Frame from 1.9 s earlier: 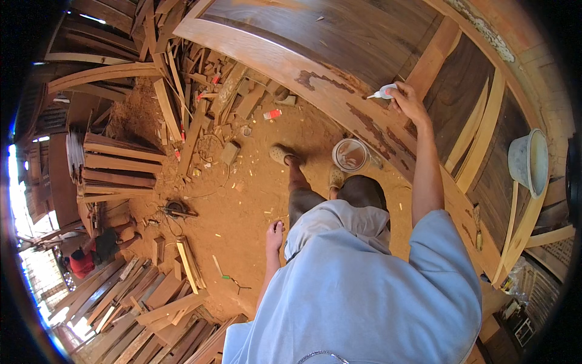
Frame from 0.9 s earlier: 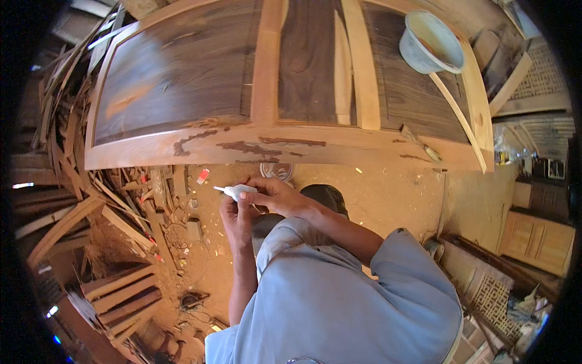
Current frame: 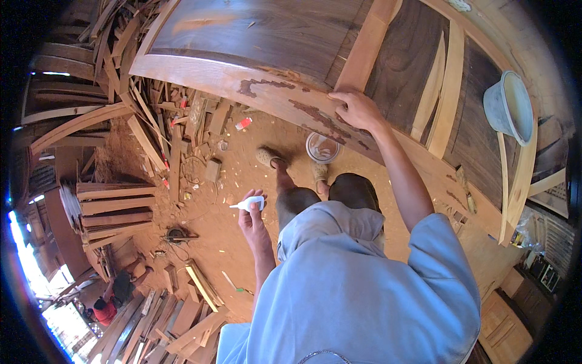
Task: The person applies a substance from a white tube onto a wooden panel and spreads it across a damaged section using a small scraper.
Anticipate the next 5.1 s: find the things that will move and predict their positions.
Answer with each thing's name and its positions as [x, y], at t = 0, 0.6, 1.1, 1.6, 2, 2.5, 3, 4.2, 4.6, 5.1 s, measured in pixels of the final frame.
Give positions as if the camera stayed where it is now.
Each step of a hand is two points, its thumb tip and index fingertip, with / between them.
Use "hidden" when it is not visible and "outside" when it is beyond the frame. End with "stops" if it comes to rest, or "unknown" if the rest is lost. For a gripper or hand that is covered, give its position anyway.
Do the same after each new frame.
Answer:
small white glue bottle: [251, 204] [255, 207] [263, 245] [299, 254] [313, 246] [285, 196] [224, 177] [224, 165] [227, 162] [233, 160]
long thin pale wooden strip: [505, 179] [505, 179] [505, 179] [502, 154] [504, 180] [390, 153] [319, 124] [338, 123] [316, 116] [313, 113]
left hand: [251, 203]/[252, 192] [257, 207]/[257, 195] [267, 243]/[265, 231] [303, 254]/[298, 243] [315, 245]/[309, 235] [288, 194]/[284, 182] [226, 175]/[226, 164] [227, 162]/[230, 153] [230, 160]/[233, 150] [237, 159]/[240, 149]
right hand: [340, 107]/[333, 95] [334, 102]/[329, 90] [388, 145]/[390, 125] [502, 185]/[508, 176] [503, 210]/[511, 196] [409, 190]/[416, 170] [335, 165]/[337, 144] [345, 167]/[349, 148] [329, 160]/[331, 140] [325, 159]/[325, 136]

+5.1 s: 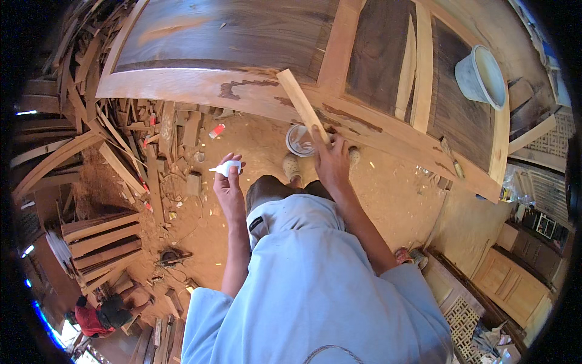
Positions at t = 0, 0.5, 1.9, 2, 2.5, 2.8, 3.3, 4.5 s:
small white glue bottle: [228, 167] [223, 169] [266, 168] [266, 173] [266, 224] [254, 223] stops
long thin pale wooden strip: [304, 107] [334, 108] [373, 71] stops
metal scraper with wooden handle: [452, 157] [452, 157] [463, 154] [464, 145] [376, 61] [328, 53] [298, 64] [292, 64]
left hand: [232, 166]/[233, 155] [226, 166]/[227, 155] [270, 163]/[261, 154] [270, 169]/[262, 159] [267, 218]/[257, 209] [255, 219]/[246, 211] stops
right hand: [317, 152]/[316, 128] [344, 149]/[346, 129] [460, 158]/[463, 150] [460, 151]/[463, 145] [382, 46]/[380, 44] [328, 40]/[330, 42] [290, 60]/[299, 53] [283, 61]/[292, 53]

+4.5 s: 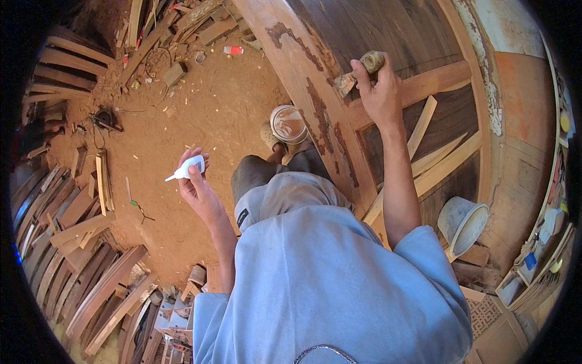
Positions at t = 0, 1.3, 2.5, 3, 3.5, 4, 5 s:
metal scraper with wooden handle: [357, 74] [361, 89] [376, 95] [365, 92] [370, 92] stops
right hand: [354, 63]/[366, 65] [356, 82]/[370, 77] [379, 88]/[385, 86] [367, 85]/[376, 82] [370, 84]/[379, 83] [370, 89]/[379, 88] [374, 85]/[379, 84]

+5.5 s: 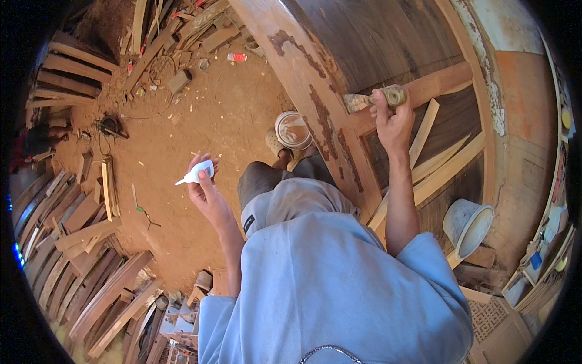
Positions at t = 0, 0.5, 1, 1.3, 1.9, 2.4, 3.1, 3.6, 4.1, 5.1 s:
metal scraper with wooden handle: [373, 99] [370, 92] [363, 85] [360, 84] [362, 81] [376, 85] [364, 77] [357, 69] [359, 69] [389, 69]
right hand: [376, 94]/[384, 91] [372, 87]/[380, 83] [363, 78]/[372, 76] [360, 77]/[370, 74] [363, 75]/[372, 74] [373, 79]/[382, 77] [361, 70]/[371, 68] [353, 61]/[365, 60] [357, 61]/[368, 64] [407, 63]/[403, 65]

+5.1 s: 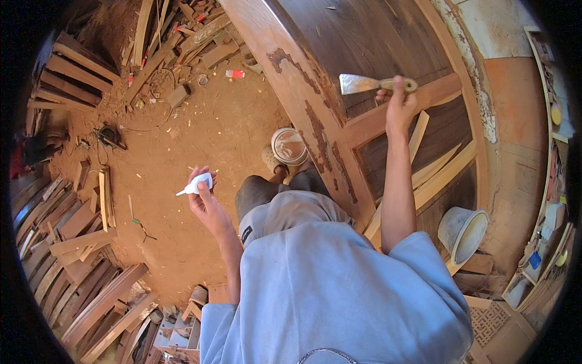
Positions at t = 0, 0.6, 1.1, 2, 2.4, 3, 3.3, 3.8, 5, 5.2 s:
small white glue bottle: [197, 184] [198, 187] [198, 186] [321, 166] [319, 170] [207, 178] [183, 202] [201, 189] [219, 179] [220, 180]
metal scraper with wooden handle: [378, 84] [342, 76] [386, 76] [394, 90] [394, 90] [391, 94] [395, 96] [386, 93] [370, 118] [368, 118]
left hand: [199, 181]/[198, 169] [199, 185]/[197, 172] [201, 183]/[198, 171] [332, 170]/[330, 153] [332, 177]/[330, 157] [216, 176]/[213, 164] [184, 199]/[181, 189] [203, 185]/[199, 176] [224, 176]/[221, 166] [224, 175]/[221, 166]
right hand: [396, 77]/[393, 79] [344, 66]/[351, 72] [404, 72]/[402, 72] [328, 173]/[327, 157] [323, 176]/[322, 164] [404, 109]/[409, 105] [405, 103]/[405, 102] [376, 91]/[373, 88] [362, 120]/[360, 117] [360, 122]/[359, 117]

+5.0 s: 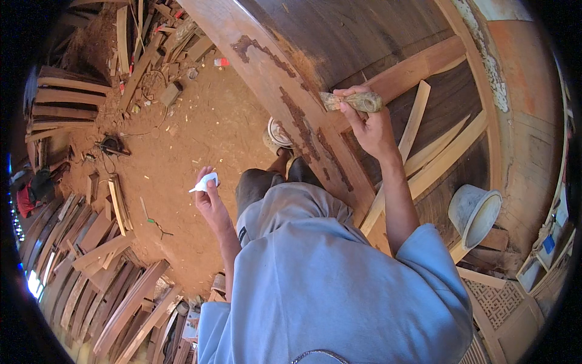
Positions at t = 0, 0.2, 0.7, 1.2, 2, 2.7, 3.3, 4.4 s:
small white glue bottle: [206, 183] [206, 183] [204, 182] [204, 180] [203, 179] [273, 144] [232, 166] [306, 148]
metal scraper with wooden handle: [349, 101] [348, 101] [346, 101] [344, 104] [401, 103] [403, 111] stops
left hand: [208, 179]/[206, 169] [208, 179]/[206, 169] [207, 178]/[204, 168] [207, 177]/[204, 167] [207, 175]/[206, 166] [279, 147]/[281, 134] [237, 168]/[237, 148] [308, 165]/[302, 137]
right hand: [344, 103]/[343, 99] [343, 105]/[342, 98] [342, 103]/[339, 97] [340, 105]/[340, 101] [394, 96]/[402, 90] [314, 158]/[314, 130] [406, 119]/[414, 118] [316, 149]/[305, 140]

